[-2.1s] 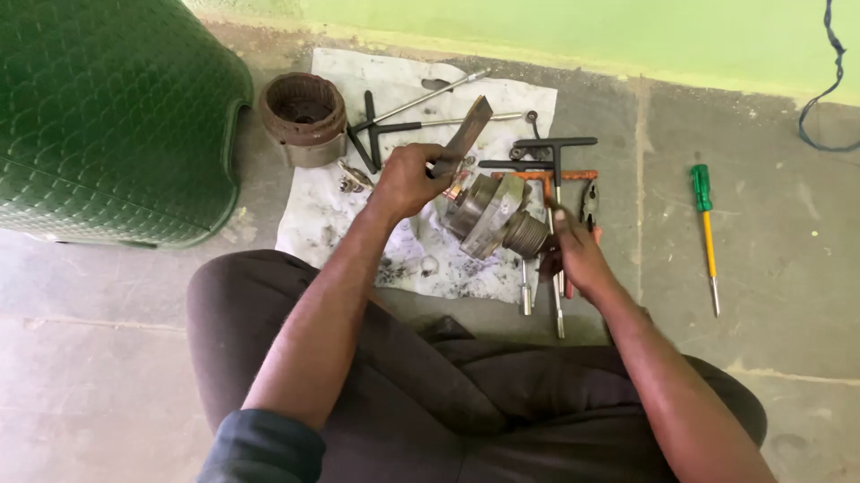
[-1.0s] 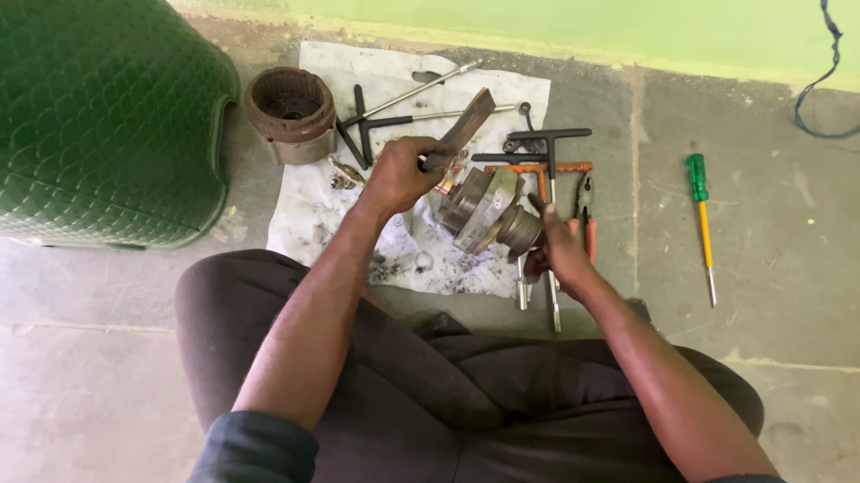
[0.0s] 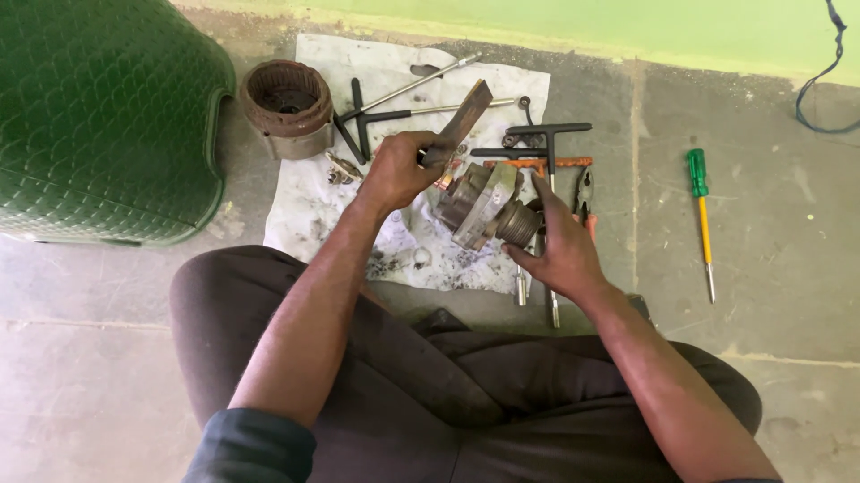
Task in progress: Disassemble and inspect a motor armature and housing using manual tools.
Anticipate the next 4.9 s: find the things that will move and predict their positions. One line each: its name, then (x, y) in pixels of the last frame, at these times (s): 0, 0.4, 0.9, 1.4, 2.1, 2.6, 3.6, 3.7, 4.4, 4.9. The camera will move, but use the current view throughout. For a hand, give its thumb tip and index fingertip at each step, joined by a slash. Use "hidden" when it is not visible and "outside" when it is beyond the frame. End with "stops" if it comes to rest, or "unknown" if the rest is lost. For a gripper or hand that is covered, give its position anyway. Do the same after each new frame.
right hand: (505, 250)/(539, 173) (531, 219)/(559, 175) (541, 210)/(541, 188) (538, 201)/(539, 186) (506, 262)/(539, 180) (547, 210)/(537, 194) (509, 235)/(517, 203) (544, 213)/(508, 240) (550, 206)/(524, 210) (543, 211)/(522, 226)

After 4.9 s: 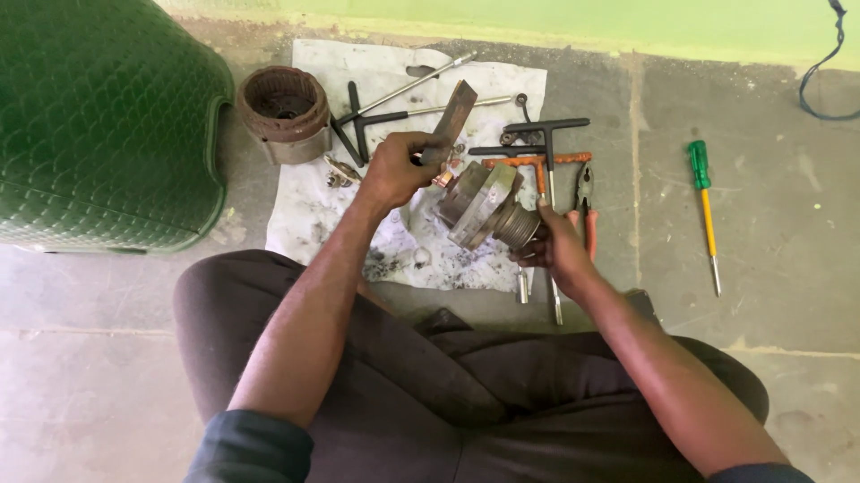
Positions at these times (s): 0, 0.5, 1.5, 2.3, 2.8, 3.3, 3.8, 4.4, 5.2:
right hand: (540, 207)/(520, 223) (501, 234)/(519, 200) (497, 255)/(533, 189) (534, 214)/(539, 200) (523, 231)/(525, 208) (507, 254)/(531, 196) (532, 212)/(537, 187) (552, 196)/(526, 204) (508, 249)/(528, 198)

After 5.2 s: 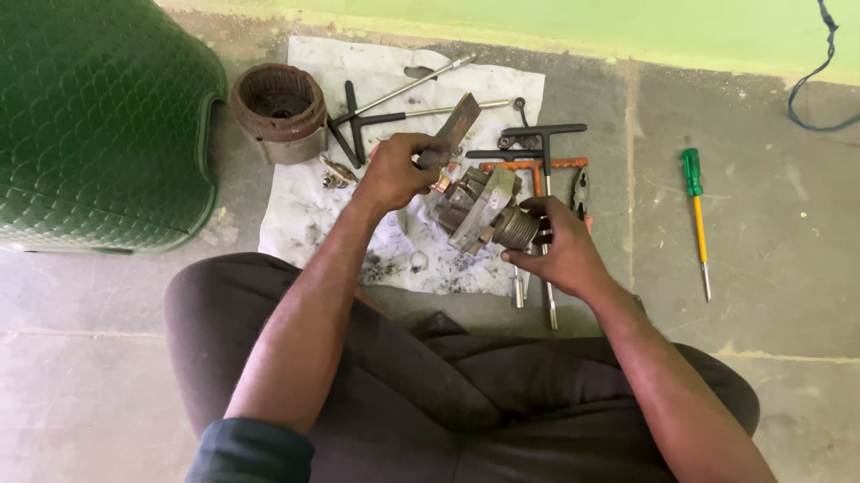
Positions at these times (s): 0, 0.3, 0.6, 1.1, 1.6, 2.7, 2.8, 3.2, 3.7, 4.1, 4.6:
right hand: (506, 257)/(526, 205) (532, 210)/(508, 237) (510, 251)/(528, 197) (504, 246)/(528, 199) (534, 211)/(527, 203) (548, 214)/(507, 225) (545, 208)/(543, 180) (507, 249)/(526, 206) (508, 252)/(533, 199) (507, 237)/(531, 192) (548, 212)/(507, 238)

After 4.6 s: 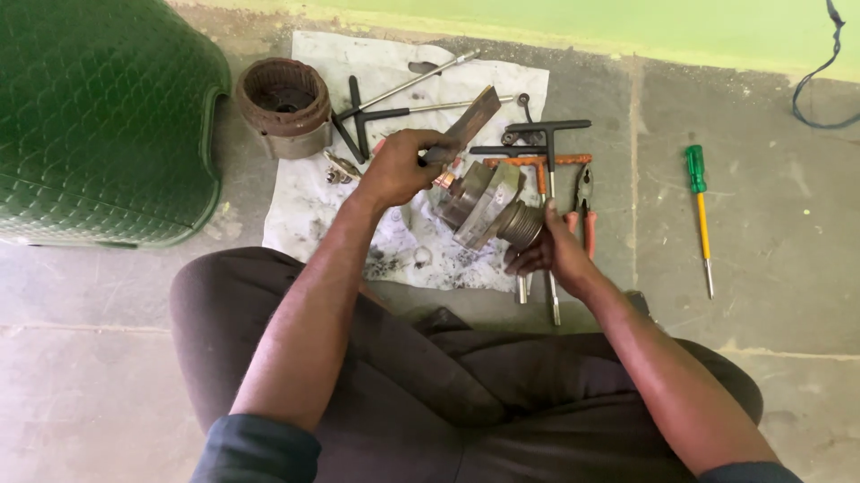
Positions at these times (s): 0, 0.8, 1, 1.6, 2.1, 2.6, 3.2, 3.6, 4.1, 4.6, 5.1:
flat metal file: (462, 130) (458, 129) (461, 129) (460, 131) (460, 129) (460, 126) (461, 126) (463, 126) (456, 126) (448, 147) (451, 141)
right hand: (550, 209)/(508, 235) (504, 245)/(534, 196) (502, 242)/(523, 204) (504, 245)/(527, 201) (504, 245)/(543, 180) (523, 215)/(535, 183) (540, 206)/(531, 194) (515, 230)/(524, 201) (507, 248)/(528, 193) (508, 246)/(538, 191) (549, 198)/(525, 200)

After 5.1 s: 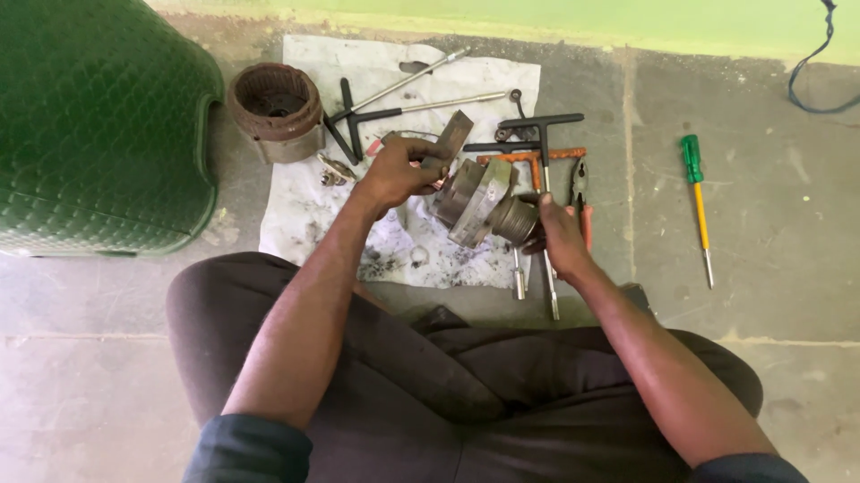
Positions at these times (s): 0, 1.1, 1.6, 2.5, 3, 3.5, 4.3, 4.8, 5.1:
right hand: (545, 198)/(522, 200) (543, 207)/(507, 227) (516, 235)/(525, 201) (507, 241)/(529, 194) (513, 236)/(529, 188) (521, 229)/(532, 174) (543, 197)/(519, 195) (533, 206)/(543, 178) (508, 239)/(541, 160)

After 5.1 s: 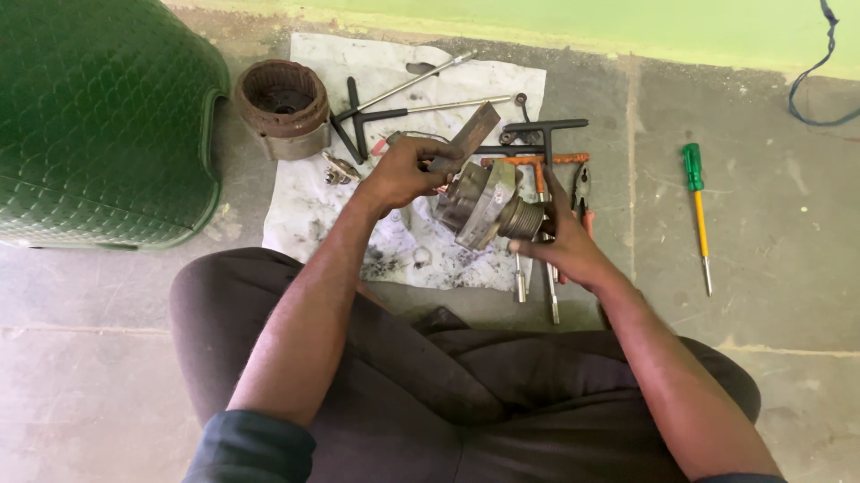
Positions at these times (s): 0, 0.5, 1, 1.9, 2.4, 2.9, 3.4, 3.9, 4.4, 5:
right hand: (512, 245)/(547, 167) (516, 237)/(548, 168) (521, 231)/(553, 171) (506, 248)/(531, 201) (507, 246)/(535, 202) (556, 210)/(535, 218) (551, 207)/(530, 220) (533, 215)/(529, 201) (545, 209)/(530, 208) (526, 224)/(517, 206)

